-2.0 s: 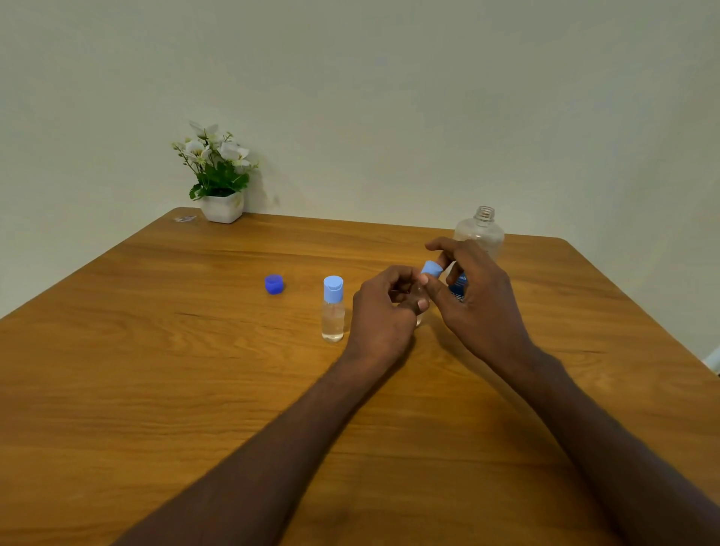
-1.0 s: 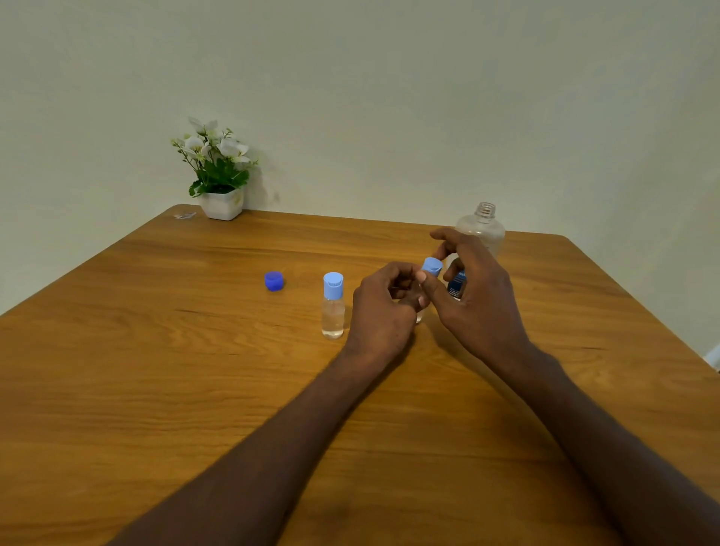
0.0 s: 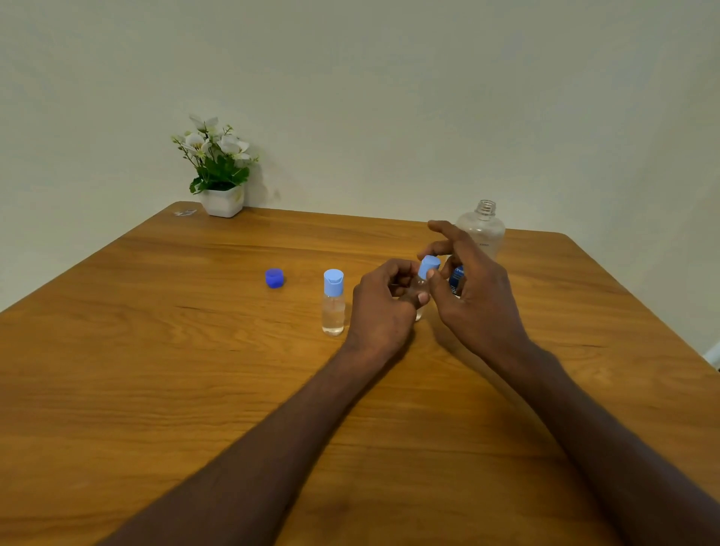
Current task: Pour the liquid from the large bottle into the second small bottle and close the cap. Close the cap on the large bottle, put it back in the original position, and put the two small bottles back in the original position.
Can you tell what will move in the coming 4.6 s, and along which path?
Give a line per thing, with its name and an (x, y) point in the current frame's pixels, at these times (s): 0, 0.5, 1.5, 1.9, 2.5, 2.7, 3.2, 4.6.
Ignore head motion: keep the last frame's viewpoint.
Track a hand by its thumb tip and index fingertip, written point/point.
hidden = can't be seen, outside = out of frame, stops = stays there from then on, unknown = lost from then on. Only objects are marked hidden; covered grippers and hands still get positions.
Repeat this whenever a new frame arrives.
light blue flip cap: (429, 266) (431, 265) (428, 266) (434, 271) (420, 269) (419, 270) (422, 269) (415, 276)
left hand: (424, 292)/(422, 266) (424, 292)/(423, 265) (424, 293)/(421, 266) (423, 302)/(424, 273) (415, 296)/(414, 272) (418, 295)/(413, 267) (428, 297)/(414, 258) (311, 255)/(316, 238)
right hand: (429, 270)/(435, 224) (425, 268)/(438, 226) (426, 273)/(429, 234) (431, 285)/(430, 253) (416, 277)/(418, 248) (416, 278)/(417, 249) (414, 279)/(419, 252) (443, 235)/(486, 210)

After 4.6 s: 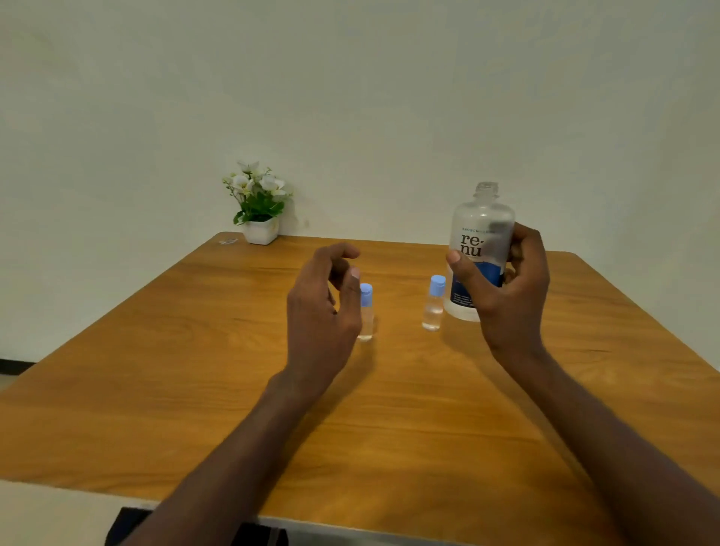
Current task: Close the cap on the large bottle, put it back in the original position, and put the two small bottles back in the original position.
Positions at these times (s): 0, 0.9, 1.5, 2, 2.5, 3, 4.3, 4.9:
large clear Renu bottle: (479, 253) (325, 335) (327, 335) (328, 336) (332, 336) (331, 336) (295, 317) (300, 248)
dark blue cap: hidden (297, 302) (296, 276) (326, 271) (330, 274) (326, 274) (295, 260) (301, 207)
left hand: (352, 269)/(356, 256) (309, 301)/(309, 295) (292, 262)/(285, 257) (341, 277)/(332, 259) (321, 281)/(331, 268) (332, 283)/(331, 269) (260, 303)/(259, 291) (261, 287)/(256, 282)
right hand: (458, 251)/(493, 231) (303, 341)/(343, 291) (302, 343)/(344, 289) (303, 342)/(345, 292) (303, 341)/(346, 292) (301, 344)/(344, 290) (270, 330)/(315, 282) (282, 261)/(313, 248)

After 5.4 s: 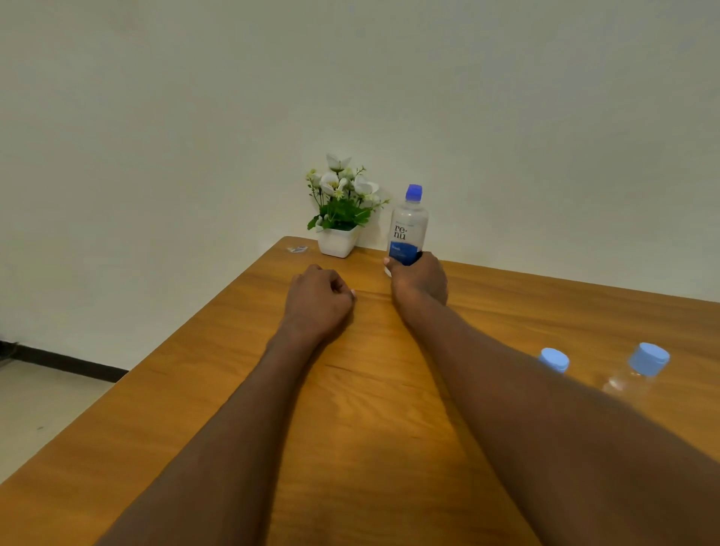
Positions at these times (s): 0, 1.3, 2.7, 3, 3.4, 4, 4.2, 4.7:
small clear bottle: (630, 383) (630, 383) (630, 383) (631, 390) (706, 362) (694, 309) (694, 293) (688, 281)
light blue flip cap: (649, 359) (649, 359) (649, 359) (638, 356) outside (705, 288) (703, 274) (700, 264)
left hand: (354, 288)/(347, 293) (342, 294)/(348, 288) (651, 471)/(618, 399) (611, 444)/(616, 450) (624, 415)/(608, 385) (626, 319)/(594, 306) (613, 309)/(584, 298) (609, 306)/(580, 291)
right hand: (384, 255)/(410, 260) (387, 271)/(427, 255) (643, 406)/(676, 370) (627, 398)/(626, 379) (699, 369)/(690, 367) (688, 312)/(696, 308) (686, 303)/(690, 308) (680, 292)/(691, 301)

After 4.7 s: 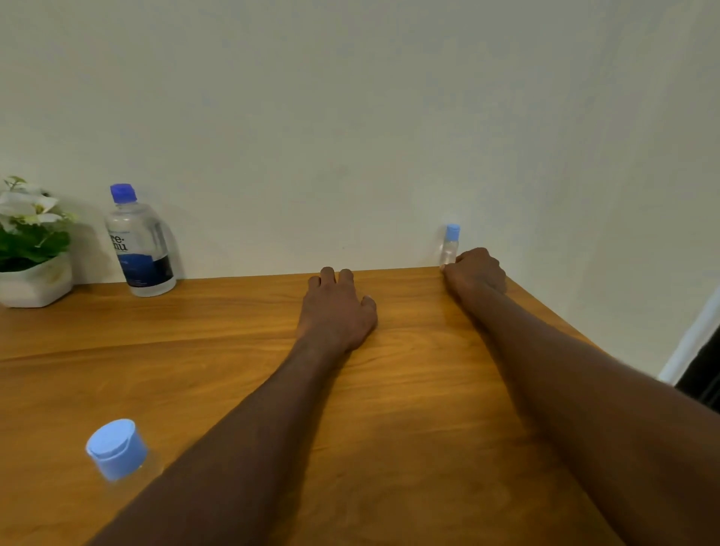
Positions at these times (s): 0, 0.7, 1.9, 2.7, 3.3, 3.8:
small clear bottle with light blue cap: (126, 471) (126, 471) (300, 364) (435, 268) (438, 249) (438, 246)
left hand: (369, 294)/(349, 283) (365, 297)/(360, 281) (155, 416)/(152, 422) (343, 317)/(324, 306) (351, 313)/(325, 296) (349, 315)/(325, 297)
right hand: (447, 262)/(458, 268) (426, 298)/(434, 289) (266, 386)/(310, 360) (431, 279)/(445, 270) (433, 269)/(453, 265) (434, 268)/(455, 263)

